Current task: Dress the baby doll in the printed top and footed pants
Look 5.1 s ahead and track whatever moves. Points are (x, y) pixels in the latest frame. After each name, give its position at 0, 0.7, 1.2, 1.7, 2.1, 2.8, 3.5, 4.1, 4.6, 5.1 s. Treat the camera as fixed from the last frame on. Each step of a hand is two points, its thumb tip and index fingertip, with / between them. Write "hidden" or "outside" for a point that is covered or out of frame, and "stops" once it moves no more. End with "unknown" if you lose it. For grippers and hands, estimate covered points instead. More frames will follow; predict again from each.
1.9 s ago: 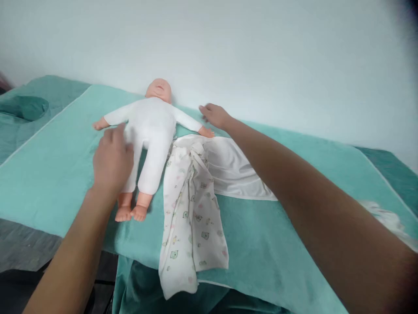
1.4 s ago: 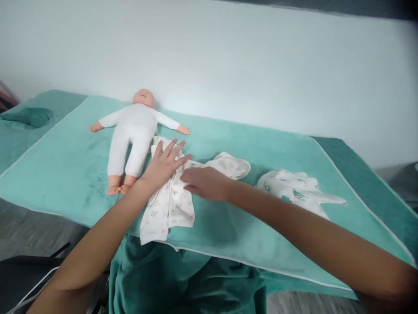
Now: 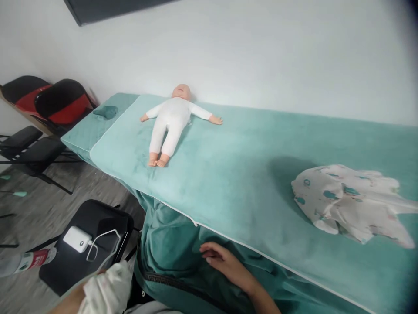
white baby clothes with pink and green print: hidden (81, 238) (93, 234) stops
white long-sleeved top with teal print: (359, 208) (359, 208) (359, 208) (350, 187) (272, 163) (235, 174) (235, 185) (239, 175) (262, 188) (245, 186)
white footed pants with teal print: (330, 192) (330, 192) (330, 192) (329, 179) (262, 148) (242, 164) (392, 213) stops
right hand: (206, 259)/(200, 251) (199, 252)/(195, 248) (221, 244)/(215, 240) (345, 189)/(342, 194) (301, 144)/(283, 136) (260, 180)/(263, 169) (264, 177)/(265, 165) (277, 159)/(280, 162) (341, 168)/(314, 165) (269, 155)/(269, 154)

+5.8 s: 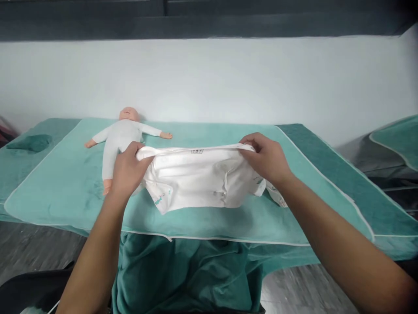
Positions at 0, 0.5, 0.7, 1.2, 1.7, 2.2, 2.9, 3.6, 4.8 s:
white long-sleeved top with teal print: (199, 177) (190, 171) (189, 171) (189, 162) (194, 161) (193, 161) (196, 161) (192, 161) (187, 162)
left hand: (151, 155)/(145, 151) (180, 160)/(183, 156) (184, 160)/(183, 154) (182, 147)/(178, 142) (182, 149)/(179, 145) (183, 149)/(180, 144) (183, 148)/(181, 148) (182, 151)/(182, 149) (160, 168)/(163, 162)
right hand: (239, 150)/(237, 146) (198, 157)/(194, 151) (192, 158)/(192, 152) (190, 149)/(193, 140) (233, 152)/(232, 148) (226, 158)/(226, 158) (225, 148)/(222, 145) (186, 152)/(184, 147) (192, 170)/(197, 176)

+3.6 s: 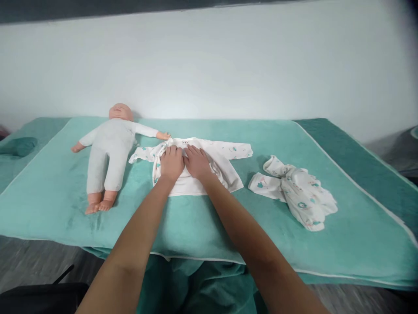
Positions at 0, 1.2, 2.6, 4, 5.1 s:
white long-sleeved top with teal print: (193, 167) (187, 170) (192, 170) (184, 170) (186, 170)
left hand: (181, 156)/(181, 153) (154, 178)/(158, 171) (165, 194)/(166, 180) (144, 188)/(143, 181) (166, 200)/(167, 198)
right hand: (186, 156)/(184, 150) (192, 181)/(199, 187) (186, 152)/(185, 148) (159, 153)/(156, 149) (167, 172)/(169, 160)

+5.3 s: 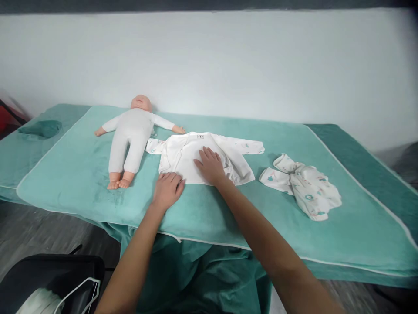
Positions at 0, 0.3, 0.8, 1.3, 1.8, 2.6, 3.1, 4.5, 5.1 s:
left hand: (184, 181)/(181, 183) (183, 179)/(179, 183) (183, 179)/(181, 181) (180, 178)/(177, 183) (180, 177)/(177, 184) (179, 177)/(177, 183) (162, 155)/(168, 146) (175, 177)/(171, 183) (134, 161)/(139, 160)
right hand: (195, 161)/(198, 152) (204, 177)/(206, 165) (224, 183)/(224, 183) (223, 185)/(224, 189) (185, 147)/(182, 145) (199, 147)/(195, 141) (195, 148)/(193, 142) (186, 158)/(183, 150) (171, 148)/(169, 152)

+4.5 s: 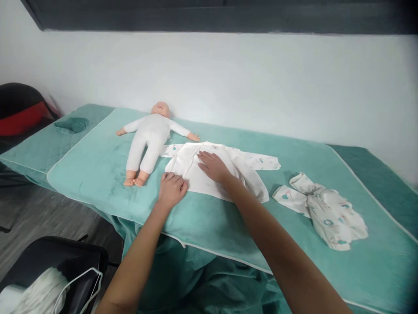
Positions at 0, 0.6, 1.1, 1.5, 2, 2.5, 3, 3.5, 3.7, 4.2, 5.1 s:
baby doll with white cloth body: (152, 134) (152, 134) (153, 133) (158, 135) (220, 157) (222, 166) (225, 167) (228, 167) (228, 168) (228, 165) (219, 167)
white long-sleeved top with teal print: (214, 172) (212, 173) (212, 173) (212, 173) (212, 173) (212, 173) (202, 174) (201, 171) (200, 171) (198, 170) (225, 164)
left hand: (186, 181)/(182, 187) (152, 161)/(155, 161) (143, 133)/(146, 133) (147, 132)/(150, 129) (214, 162)/(207, 151) (205, 157)/(206, 160) (188, 149)/(188, 149) (182, 145)/(182, 145) (186, 145)/(185, 146) (186, 146)/(185, 143) (231, 147)/(236, 149)
right hand: (199, 164)/(196, 156) (186, 153)/(183, 156) (162, 114)/(167, 119) (163, 108)/(169, 118) (230, 127)/(229, 137) (200, 139)/(198, 133) (198, 136)/(200, 136) (204, 143)/(207, 142) (201, 145)/(206, 144) (250, 146)/(249, 147) (233, 154)/(234, 146)

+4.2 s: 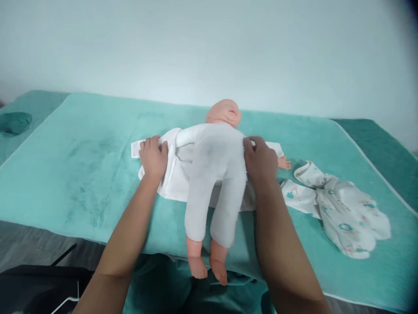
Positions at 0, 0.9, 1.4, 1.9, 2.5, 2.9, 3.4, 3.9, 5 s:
baby doll with white cloth body: (218, 164) (206, 170) (206, 170) (206, 170) (191, 169) (186, 168) (201, 173) stops
white long-sleeved top with teal print: (183, 170) (216, 169) (219, 170) (221, 169) (216, 171) (219, 170) (217, 167) (205, 165) (198, 154)
left hand: (164, 143)/(162, 139) (220, 149)/(229, 150) (213, 150)/(207, 136) (235, 148)/(247, 133) (220, 135)/(232, 128) (224, 140)/(226, 136) (231, 133)/(239, 133) (187, 151)/(192, 148) (170, 175)/(173, 170)
right hand: (246, 137)/(244, 137) (225, 151)/(225, 137) (262, 143)/(260, 137) (279, 140)/(280, 136) (235, 154)/(239, 157) (276, 137)/(272, 145) (252, 167)/(246, 139) (242, 170)/(229, 163) (227, 201)/(227, 190)

